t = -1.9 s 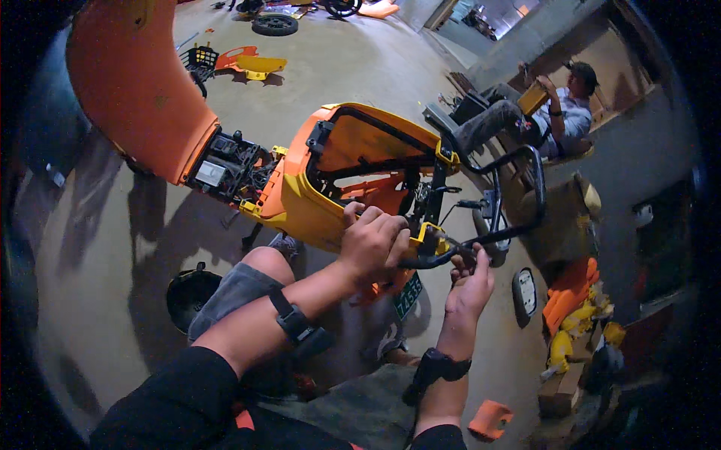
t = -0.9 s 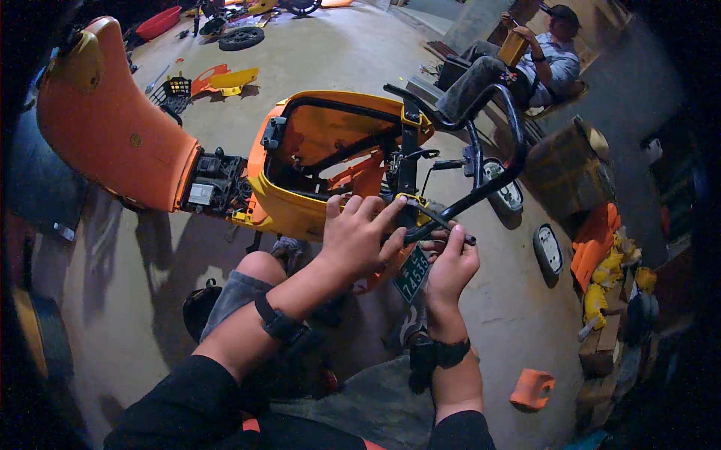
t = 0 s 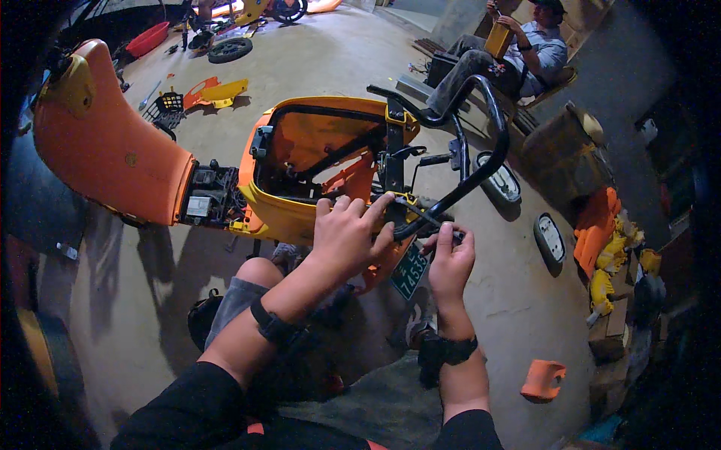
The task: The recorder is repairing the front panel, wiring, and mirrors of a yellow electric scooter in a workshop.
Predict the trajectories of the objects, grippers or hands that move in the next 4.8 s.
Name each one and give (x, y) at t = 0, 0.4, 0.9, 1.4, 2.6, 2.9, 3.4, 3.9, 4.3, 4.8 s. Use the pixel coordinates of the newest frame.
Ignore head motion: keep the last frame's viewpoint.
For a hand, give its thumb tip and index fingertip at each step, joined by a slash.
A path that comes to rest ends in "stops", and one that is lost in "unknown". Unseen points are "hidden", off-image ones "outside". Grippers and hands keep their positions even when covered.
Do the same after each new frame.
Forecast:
dark metal L-shaped socket wrench: (426, 216) (402, 238) (384, 232) (352, 209) (427, 180) (426, 175) (431, 215) (411, 227) stops
left hand: (386, 227)/(389, 192) (389, 225)/(390, 191) (367, 211)/(368, 179) (312, 191)/(311, 181) (375, 206)/(367, 214) (376, 206)/(368, 215) (381, 220)/(379, 202) (379, 224)/(377, 202) (384, 225)/(381, 194) (381, 224)/(385, 191)
right hand: (446, 223)/(444, 226) (394, 264)/(407, 252) (372, 259)/(366, 242) (345, 209)/(348, 203) (426, 135)/(443, 157) (440, 128)/(454, 147) (455, 227)/(442, 226) (428, 238)/(418, 237) (431, 228)/(417, 230) (419, 241)/(417, 235)

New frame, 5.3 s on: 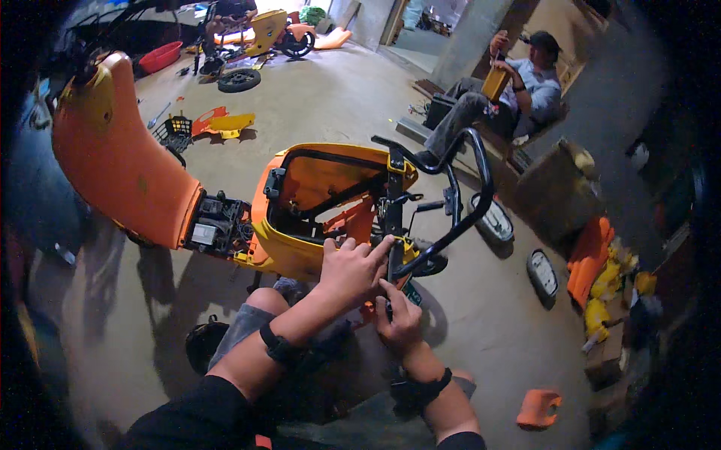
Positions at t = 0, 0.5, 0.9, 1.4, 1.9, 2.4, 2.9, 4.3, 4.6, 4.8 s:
dark metal L-shaped socket wrench: (391, 273) (381, 268) (361, 274) (374, 244) (385, 217) (406, 216) (388, 208) (402, 257) stops
left hand: (382, 263)/(389, 238) (352, 247)/(350, 228) (326, 237)/(329, 225) (341, 238)/(336, 228) (380, 254)/(370, 258) (376, 250)/(367, 259) (376, 251)/(369, 255) (361, 250)/(360, 248) stops
right hand: (378, 299)/(381, 281) (366, 290)/(366, 272) (356, 283)/(359, 272) (346, 219)/(357, 213) (369, 178)/(392, 187) (392, 174)/(410, 176) (381, 155)/(385, 165) (425, 267)/(421, 262) stops

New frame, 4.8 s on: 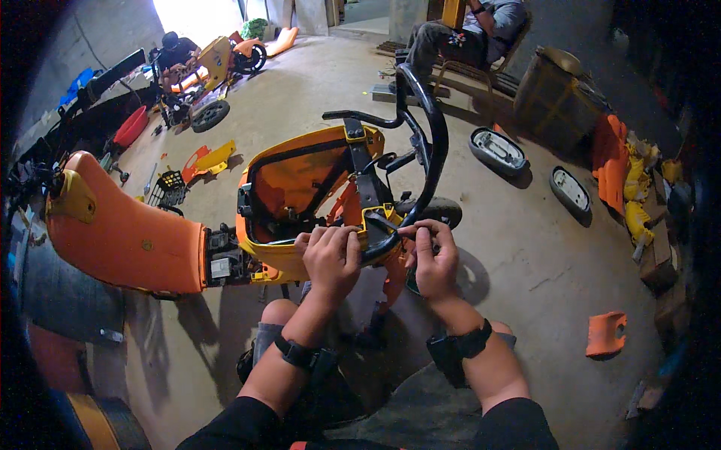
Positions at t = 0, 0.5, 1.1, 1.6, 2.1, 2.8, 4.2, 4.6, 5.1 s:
dark metal L-shaped socket wrench: (393, 227) (399, 228) (406, 228) (400, 238) (389, 237) (382, 232) (374, 235) (374, 234) (393, 222)
left hand: (352, 235)/(352, 232) (361, 235)/(359, 230) (364, 232)/(361, 234) (367, 231)/(363, 237) (363, 234)/(361, 231) (347, 231)/(340, 233) (350, 247)/(346, 239) (346, 235)/(341, 237) (349, 235)/(342, 237)
right hand: (420, 229)/(415, 225) (431, 227)/(426, 221) (433, 233)/(428, 224) (407, 258)/(415, 235) (407, 252)/(401, 237) (399, 257)/(386, 253) (366, 259)/(359, 248) (367, 259)/(361, 249) (427, 220)/(418, 204)

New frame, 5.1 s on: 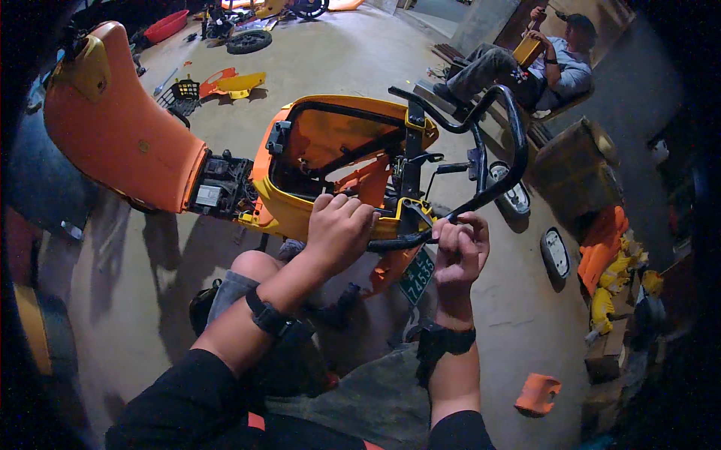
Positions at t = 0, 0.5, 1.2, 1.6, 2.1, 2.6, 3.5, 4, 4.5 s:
left hand: (374, 214)/(366, 214) (375, 216)/(367, 217) (373, 215)/(366, 216) (373, 216)/(366, 215) (390, 247)/(376, 214) (397, 254)/(374, 217) (411, 252)/(395, 202) (411, 253)/(391, 212) (414, 253)/(394, 218)
right hand: (463, 233)/(460, 215) (456, 243)/(444, 240) (462, 233)/(447, 231) (462, 225)/(450, 217) (470, 216)/(463, 207) (471, 216)/(462, 209) (487, 231)/(475, 227) (493, 231)/(485, 234) (493, 232)/(485, 236)

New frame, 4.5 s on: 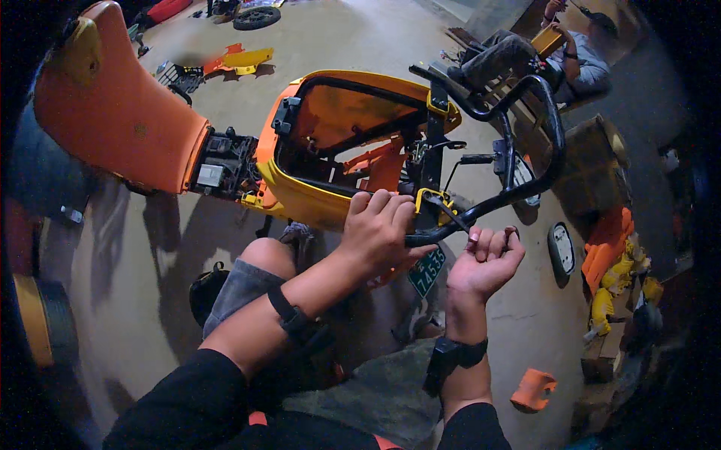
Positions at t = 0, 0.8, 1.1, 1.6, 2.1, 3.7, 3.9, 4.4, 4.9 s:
dark metal L-shaped socket wrench: (455, 219) (436, 225) (439, 227) (447, 230) (453, 229) (449, 230) (448, 231) (440, 234) (435, 207)
left hand: (428, 246)/(409, 208) (422, 240)/(405, 201) (423, 240)/(406, 201) (432, 248)/(415, 209) (426, 243)/(409, 203) (427, 245)/(411, 204) (426, 243)/(410, 204) (427, 244)/(423, 198) (399, 222)/(404, 181)
right hand: (513, 230)/(505, 234) (472, 243)/(468, 238) (475, 242)/(468, 237) (479, 261)/(476, 250) (492, 242)/(488, 235) (485, 246)/(479, 238) (482, 250)/(477, 241) (436, 268)/(443, 255) (380, 229)/(379, 222)

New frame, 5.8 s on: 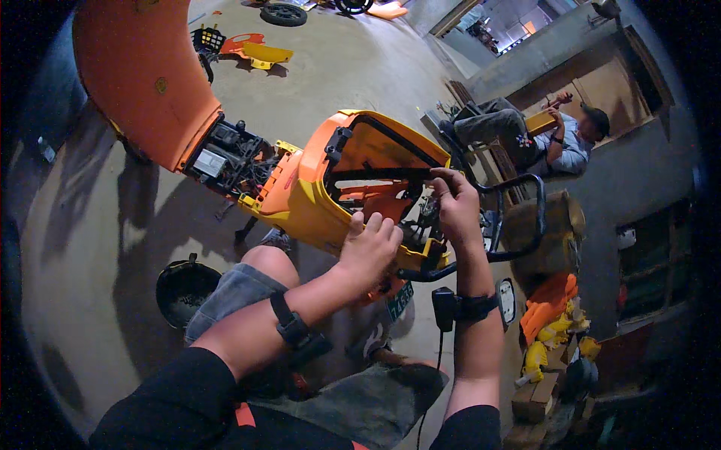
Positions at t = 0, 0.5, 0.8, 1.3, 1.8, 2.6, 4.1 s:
dark metal L-shaped socket wrench: (433, 216) (457, 233) (455, 240) (457, 255) (447, 279) (447, 267) (448, 267)
left hand: (386, 247)/(390, 234) (383, 250)/(389, 235) (380, 251)/(390, 234) (387, 252)/(395, 233) (400, 293)/(432, 265) (421, 262)/(434, 240) (412, 264)/(435, 241)
right hand: (436, 178)/(432, 170) (475, 195)/(481, 200) (487, 208)/(491, 208) (489, 260)/(488, 258) (461, 296)/(469, 296) (459, 285)/(465, 284) (455, 284)/(461, 281)

